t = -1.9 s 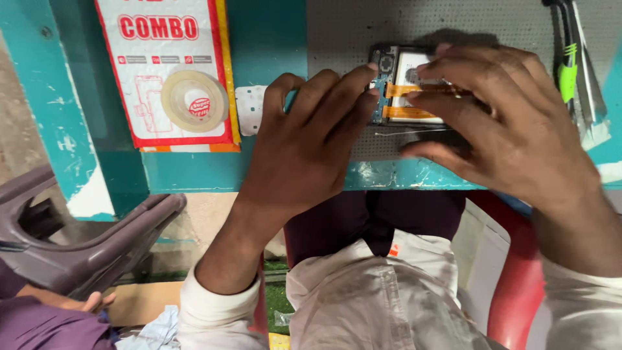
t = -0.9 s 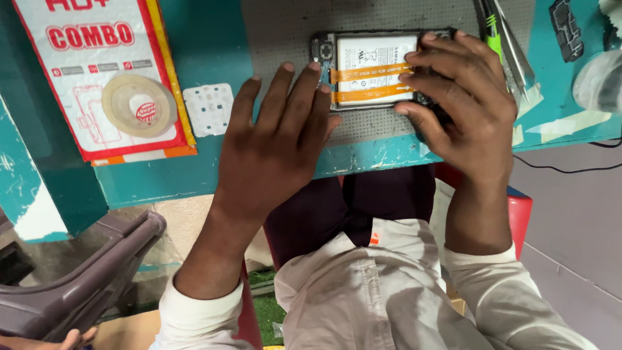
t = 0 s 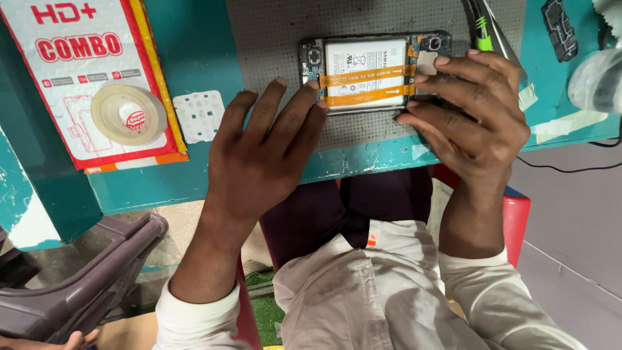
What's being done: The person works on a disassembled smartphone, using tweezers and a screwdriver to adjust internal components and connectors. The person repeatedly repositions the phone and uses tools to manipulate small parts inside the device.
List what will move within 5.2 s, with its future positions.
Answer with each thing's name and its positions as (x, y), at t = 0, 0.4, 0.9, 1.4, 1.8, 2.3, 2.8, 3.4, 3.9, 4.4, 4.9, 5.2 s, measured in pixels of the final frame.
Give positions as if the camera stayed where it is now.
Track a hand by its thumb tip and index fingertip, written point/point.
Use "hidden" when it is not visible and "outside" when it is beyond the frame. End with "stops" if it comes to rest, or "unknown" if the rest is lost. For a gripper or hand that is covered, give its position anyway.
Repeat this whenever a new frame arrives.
opened smartphone with exposed battery: (375, 74) (376, 76) (374, 76) (377, 78) (379, 81) (386, 88) (373, 75) (315, 62) (310, 73) (317, 74) stops
left hand: (310, 122)/(316, 105) (304, 127)/(312, 106) (300, 126)/(307, 108) (309, 127)/(307, 107) (315, 129)/(313, 107) (327, 135)/(319, 66) (326, 140)/(312, 62) (312, 137)/(304, 118) (343, 161)/(347, 113) (339, 145)/(339, 107) (333, 143)/(339, 106) (331, 139)/(340, 106)
right hand: (395, 122)/(414, 107) (385, 129)/(402, 111) (376, 135)/(384, 114) (362, 144)/(355, 127) (352, 145)/(341, 125) (344, 133)/(346, 124) (371, 124)/(344, 130) (394, 119)/(366, 118) (351, 159)/(363, 134) (345, 156)/(360, 136) (343, 147)/(357, 136) (346, 147)/(360, 134)

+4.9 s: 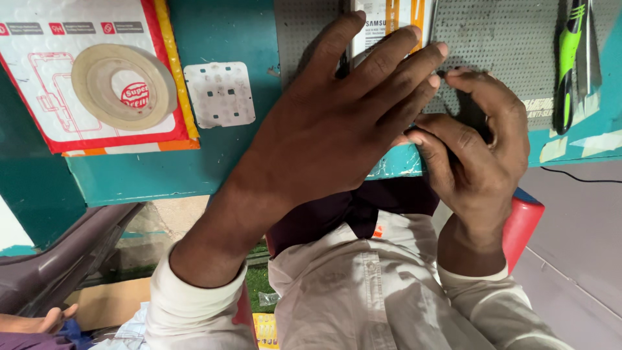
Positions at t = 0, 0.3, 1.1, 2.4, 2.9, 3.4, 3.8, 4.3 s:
right hand: (399, 130)/(422, 118) (403, 129)/(425, 116) (408, 128)/(421, 119) (411, 129)/(428, 118) (407, 128)/(435, 114) (407, 128)/(435, 111) (425, 115)/(447, 102) (437, 107)/(445, 96)

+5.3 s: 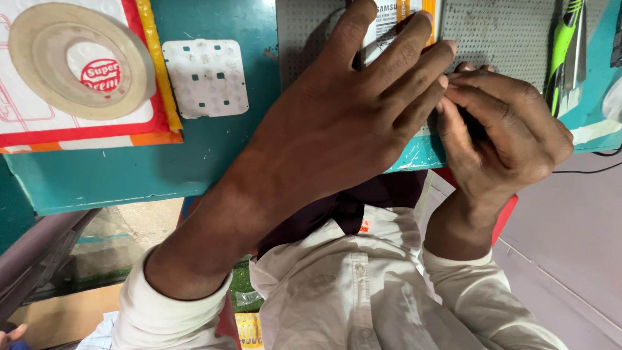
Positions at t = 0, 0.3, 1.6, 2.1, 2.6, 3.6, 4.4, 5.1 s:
opened smartphone with exposed battery: (399, 17) (399, 19) (406, 14) (407, 12) (405, 13) (391, 21) (413, 12) (414, 11)
left hand: (405, 111)/(422, 71) (400, 112)/(417, 73) (390, 109)/(415, 67) (401, 109)/(423, 70) (399, 108)/(422, 74) (402, 120)/(408, 98) (414, 132)/(432, 91) (407, 126)/(422, 79)
right hand: (434, 93)/(454, 81) (431, 91)/(453, 83) (435, 92)/(463, 75) (439, 96)/(459, 80) (431, 93)/(454, 80) (448, 93)/(465, 87) (458, 106)/(478, 91) (459, 105)/(446, 98)

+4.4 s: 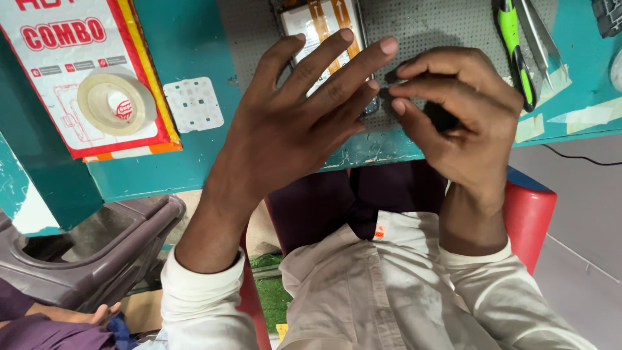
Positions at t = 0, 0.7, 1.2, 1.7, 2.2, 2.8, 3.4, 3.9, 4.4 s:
opened smartphone with exposed battery: (323, 31) (326, 30) (310, 29) (317, 25) (317, 30) (283, 11) outside (265, 10) (243, 33)
left hand: (357, 131)/(357, 92) (349, 126)/(348, 83) (334, 117)/(333, 79) (314, 103)/(322, 74) (312, 115)/(317, 81) (296, 53)/outside (275, 15)/outside (289, 31)/(293, 14) (305, 108)/(274, 76)
right hand: (397, 102)/(401, 85) (393, 101)/(373, 96) (401, 109)/(378, 91) (393, 91)/(370, 87) (396, 95)/(375, 93) (318, 111)/(363, 21) (306, 85)/outside (297, 123)/outside (383, 105)/(360, 52)

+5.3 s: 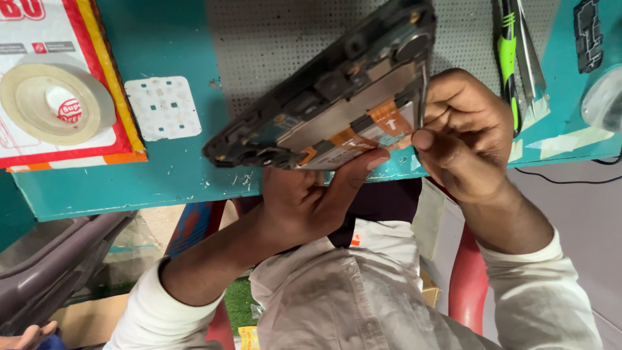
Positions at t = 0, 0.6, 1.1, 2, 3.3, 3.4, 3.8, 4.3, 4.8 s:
opened smartphone with exposed battery: (342, 115) (379, 118) (393, 118) (380, 112) (363, 98) (359, 97) (355, 92) (362, 97) (412, 85)
left hand: (373, 161)/(375, 139) (379, 164)/(381, 139) (378, 164)/(382, 141) (375, 156)/(376, 137) (370, 148)/(366, 127) (371, 148)/(365, 118) (371, 147)/(367, 120) (376, 150)/(375, 128) (373, 144)/(350, 73)
right hand: (424, 135)/(418, 110) (422, 131)/(418, 108) (418, 130)/(416, 119) (420, 126)/(417, 103) (415, 121)/(414, 108) (417, 122)/(413, 105) (424, 122)/(415, 102) (419, 120)/(415, 104) (423, 119)/(420, 73)

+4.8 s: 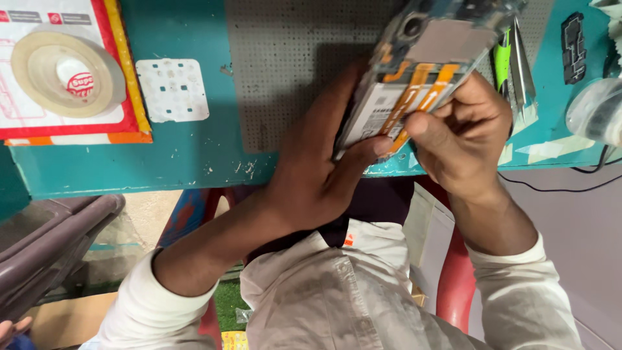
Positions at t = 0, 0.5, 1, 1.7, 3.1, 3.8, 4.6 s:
opened smartphone with exposed battery: (416, 84) (497, 50) (501, 83) (489, 98) (491, 62) (360, 25) (365, 30)
left hand: (379, 139)/(359, 69) (376, 119)/(368, 62) (377, 122)/(379, 89) (377, 118)/(378, 86) (374, 125)/(379, 81) (330, 98)/(329, 65) (339, 110)/(334, 69)
right hand: (425, 117)/(422, 75) (471, 79)/(457, 65) (461, 123)/(456, 114) (449, 124)/(470, 90) (463, 100)/(466, 78) (439, 98)/(409, 52) (423, 109)/(413, 63)

